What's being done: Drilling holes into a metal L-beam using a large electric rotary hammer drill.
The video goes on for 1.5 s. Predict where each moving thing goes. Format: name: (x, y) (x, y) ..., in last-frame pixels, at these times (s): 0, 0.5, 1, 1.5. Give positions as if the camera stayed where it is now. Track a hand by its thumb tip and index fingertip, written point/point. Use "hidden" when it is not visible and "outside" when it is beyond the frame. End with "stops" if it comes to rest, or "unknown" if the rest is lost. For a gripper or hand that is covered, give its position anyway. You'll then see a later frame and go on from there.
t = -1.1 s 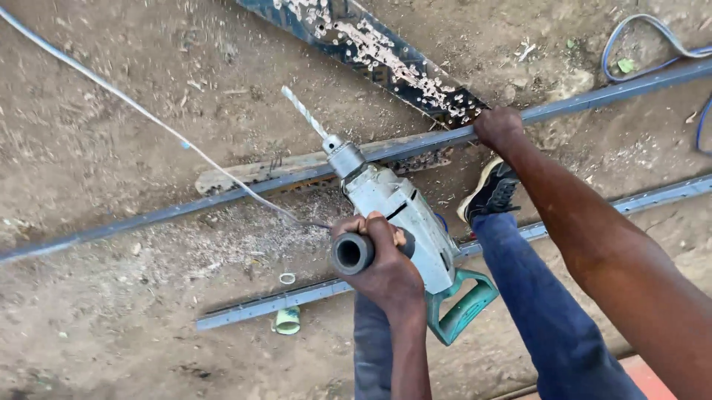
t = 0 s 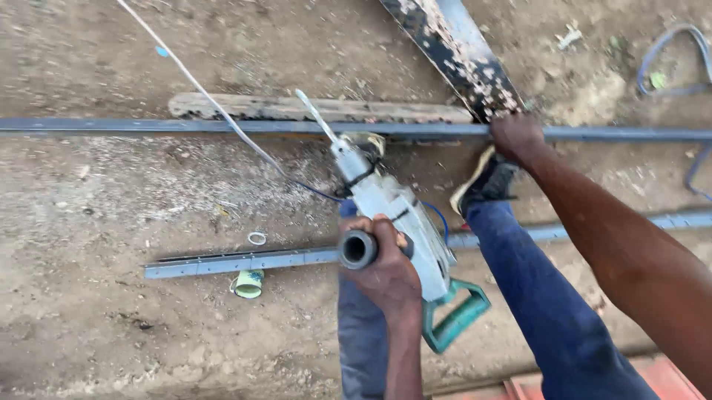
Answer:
large grey electric drill with green handle: (400, 228) (459, 241) (529, 264) (524, 247)
long blue-grey metal L-beam: (356, 129) (386, 130) stops
left hand: (371, 217)/(378, 242) (406, 206)/(395, 214) (466, 208)/(458, 214) (468, 189)/(457, 190)
right hand: (507, 144)/(507, 143) (492, 243)/(474, 207) (559, 281)/(544, 244) (552, 266)/(543, 233)

